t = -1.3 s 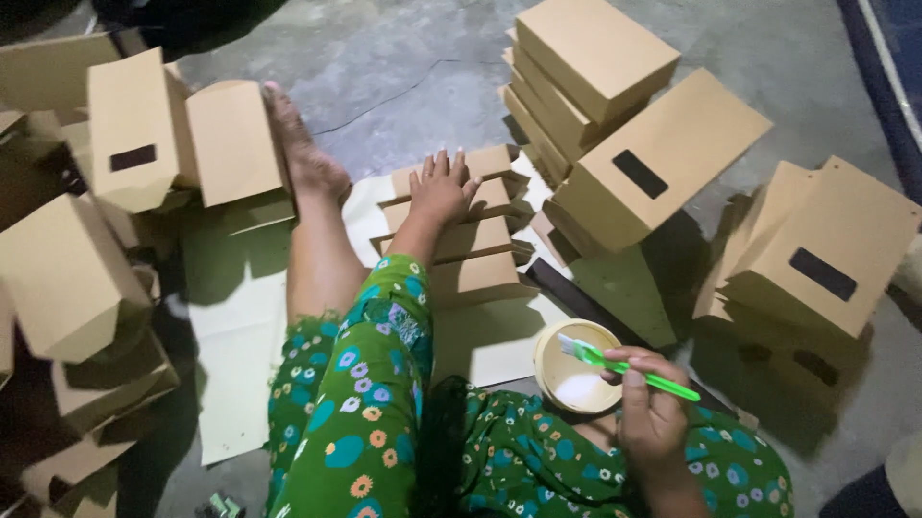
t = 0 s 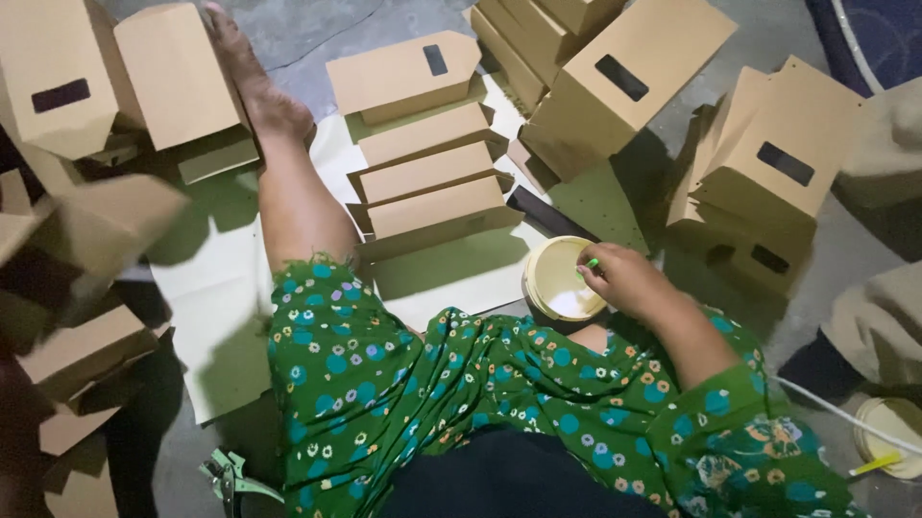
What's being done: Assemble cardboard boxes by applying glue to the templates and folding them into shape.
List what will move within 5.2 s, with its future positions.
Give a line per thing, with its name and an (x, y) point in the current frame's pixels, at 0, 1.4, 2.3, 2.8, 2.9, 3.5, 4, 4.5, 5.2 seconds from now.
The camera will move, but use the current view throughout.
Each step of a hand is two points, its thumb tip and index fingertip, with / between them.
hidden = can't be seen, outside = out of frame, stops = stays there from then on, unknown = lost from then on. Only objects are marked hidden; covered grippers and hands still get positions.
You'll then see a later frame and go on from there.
green glue brush: (592, 265) (657, 408) (594, 459) (613, 466) (598, 467) (628, 430) (629, 422) (609, 375) (645, 425)
brown cardboard box with open flaps: (89, 242) outside (271, 499) (272, 514) outside outside (344, 504) (371, 494) (353, 470)
left hand: (284, 149)/(282, 145) (442, 400)/(399, 396) (444, 423)/(430, 431) (463, 437)/(443, 438) (450, 438)/(441, 438) (444, 453)/(440, 459) (452, 459)/(445, 464) (430, 444)/(437, 459) (430, 451)/(424, 452)
right hand: (583, 273)/(581, 266) (721, 436)/(698, 413) (638, 499)/(627, 476) (646, 500)/(635, 479) (619, 492)/(609, 474) (659, 448)/(648, 435) (651, 443)/(632, 428) (661, 369)/(648, 373) (665, 432)/(646, 430)

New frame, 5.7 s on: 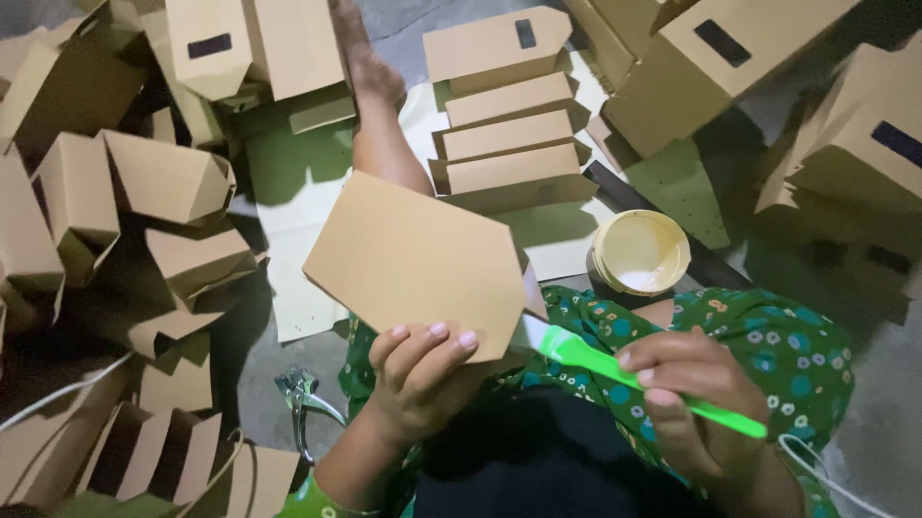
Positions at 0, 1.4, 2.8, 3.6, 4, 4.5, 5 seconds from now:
green glue brush: (641, 377) (601, 367) (656, 357) (859, 264) (798, 323) (868, 278) (765, 281)
brown cardboard box with open flaps: (421, 273) (423, 268) (419, 267) (540, 323) (582, 375) (572, 360) (558, 352)
left hand: (488, 357)/(484, 355) (492, 344)/(510, 327) (474, 334)/(496, 307) (507, 378)/(500, 280) (541, 424)/(552, 322) (536, 408)/(525, 303) (523, 400)/(507, 294)
right hand: (669, 391)/(655, 382) (612, 372)/(599, 369) (658, 361)/(646, 360) outside (794, 331)/(753, 330) (881, 280)/(868, 275) (820, 264)/(798, 264)

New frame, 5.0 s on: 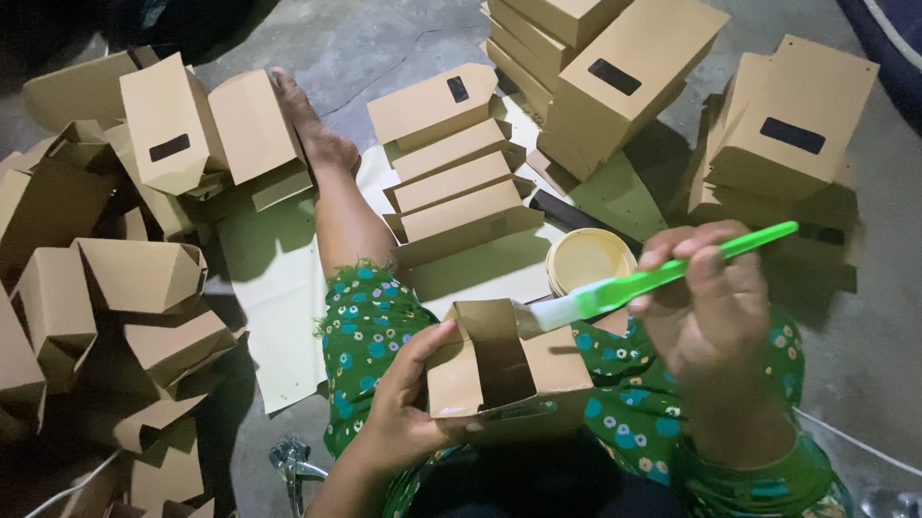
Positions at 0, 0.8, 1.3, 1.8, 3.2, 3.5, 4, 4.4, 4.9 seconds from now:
green glue brush: (655, 276) (735, 296) (637, 328) (618, 346) (729, 247) (645, 349) (644, 327) (615, 322) (630, 276)
brown cardboard box with open flaps: (504, 371) (503, 376) (512, 379) (506, 377) (511, 344) (533, 359) (528, 376) (509, 384) (501, 389)
left hand: (480, 423)/(451, 326) (478, 429)/(456, 332) (486, 435)/(468, 335) (480, 425)/(463, 331) (486, 387)/(490, 306) (504, 399)/(523, 321) (504, 409)/(528, 336) (499, 406)/(518, 326) (493, 401)/(511, 324)
right hand: (692, 254)/(677, 257) (756, 307)/(724, 280) (615, 347)/(590, 340) (621, 362)/(596, 345) (812, 293)/(763, 251) (646, 360)/(621, 356) (633, 331)/(609, 329) (686, 382)/(602, 322) (625, 292)/(606, 279)

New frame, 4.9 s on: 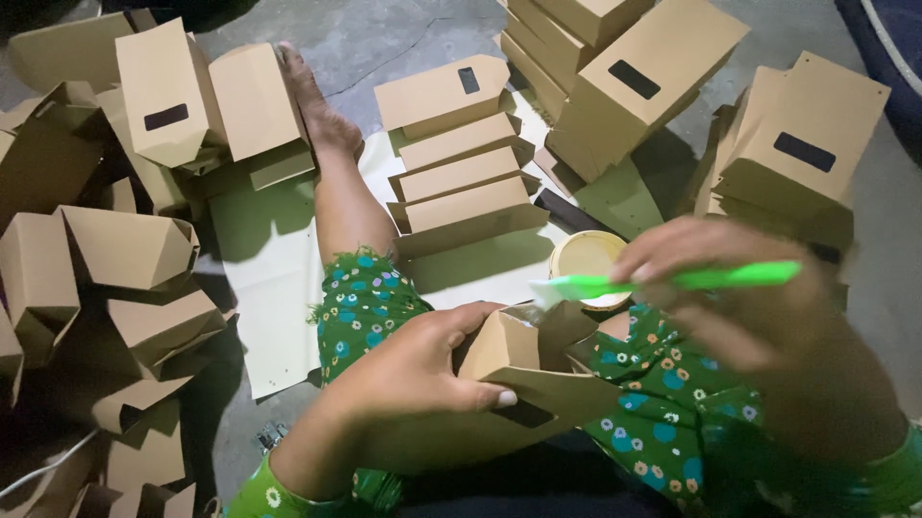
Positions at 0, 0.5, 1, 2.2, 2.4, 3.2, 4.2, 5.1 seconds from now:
green glue brush: (663, 281) (700, 267) (623, 343) (734, 355) (725, 355) (622, 294) (598, 277) hidden
brown cardboard box with open flaps: (516, 388) (509, 386) (497, 376) (488, 332) (432, 270) (419, 248) (403, 72) (338, 34)
left hand: (509, 400)/(526, 323) (505, 391)/(521, 323) (501, 375)/(512, 311) (455, 382)/(457, 292) (467, 333)/(475, 298) (452, 303)/(463, 284) (420, 79)/(416, 18) (372, 41)/outside
right hand: (654, 297)/(639, 282) (701, 278)/(694, 264) (616, 355)/(596, 344) (791, 403)/(744, 366) (757, 375)/(736, 343) (610, 291)/(602, 291) (615, 321)/(579, 272) (422, 93)/(436, 84)

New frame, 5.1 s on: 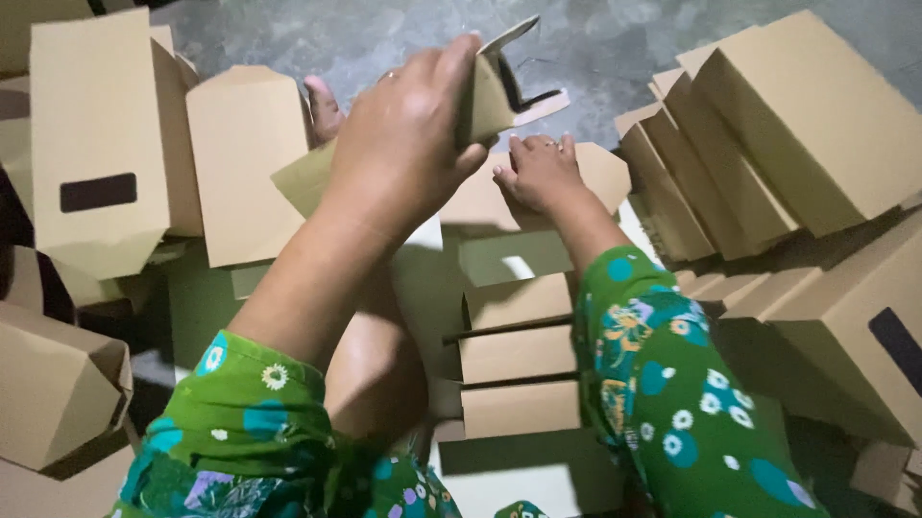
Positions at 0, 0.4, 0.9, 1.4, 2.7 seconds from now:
brown cardboard box with open flaps: (418, 129) (461, 140) (446, 147) (509, 210) (567, 271)
brown cardboard box with window: (530, 194) (538, 245) (541, 254) (573, 269) (573, 269)
left hand: (472, 151)/(468, 43) (540, 146)/(538, 48) (525, 149)/(518, 76) (589, 208)/(579, 156) (662, 510)/(645, 488)
right hand: (496, 169)/(514, 153) (515, 232)/(536, 224) (500, 226)/(514, 227) (548, 338)/(554, 310) outside

